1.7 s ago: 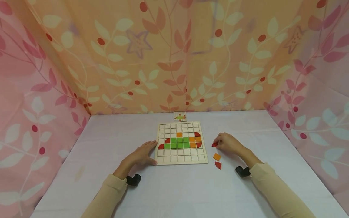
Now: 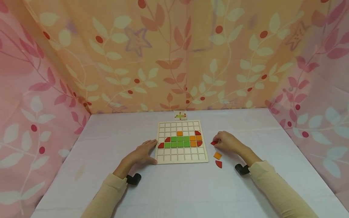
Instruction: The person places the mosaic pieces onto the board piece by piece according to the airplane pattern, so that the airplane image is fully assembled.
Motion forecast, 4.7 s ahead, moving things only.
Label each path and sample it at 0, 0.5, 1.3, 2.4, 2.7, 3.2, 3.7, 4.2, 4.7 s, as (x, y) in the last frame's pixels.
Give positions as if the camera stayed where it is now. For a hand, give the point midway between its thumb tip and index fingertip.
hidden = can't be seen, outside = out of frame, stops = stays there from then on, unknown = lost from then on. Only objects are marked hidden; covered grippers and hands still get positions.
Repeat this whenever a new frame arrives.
red quarter-circle tile: (214, 143) (214, 143) (207, 130) (188, 125) (183, 126) (179, 129) stops
right hand: (214, 146) (214, 146) (207, 132) (187, 127) (182, 128) (179, 130) stops

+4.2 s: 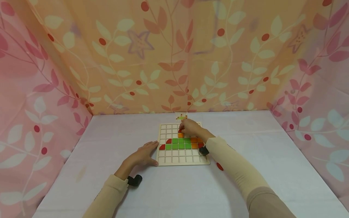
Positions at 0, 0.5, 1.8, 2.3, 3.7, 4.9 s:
right hand: (179, 132) (179, 132) (203, 141) (215, 155) (219, 160) (217, 158)

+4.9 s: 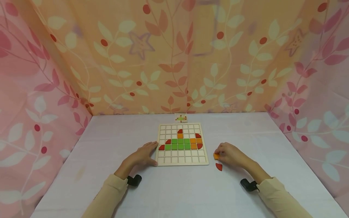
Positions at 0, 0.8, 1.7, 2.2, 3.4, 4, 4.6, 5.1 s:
orange square tile: (216, 157) (200, 150) (181, 152) stops
right hand: (216, 158) (198, 152) (179, 154) (179, 154) (194, 153) (209, 161) (218, 170) (219, 170)

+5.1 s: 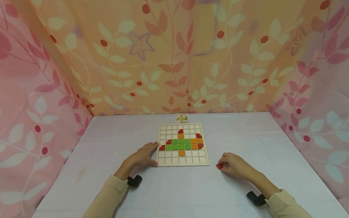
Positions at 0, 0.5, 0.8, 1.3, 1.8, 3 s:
red quarter-circle tile: (220, 167) (219, 167) (219, 166) (217, 164) (209, 159) (183, 158)
right hand: (220, 170) (220, 170) (220, 169) (216, 167) (208, 161) (183, 161)

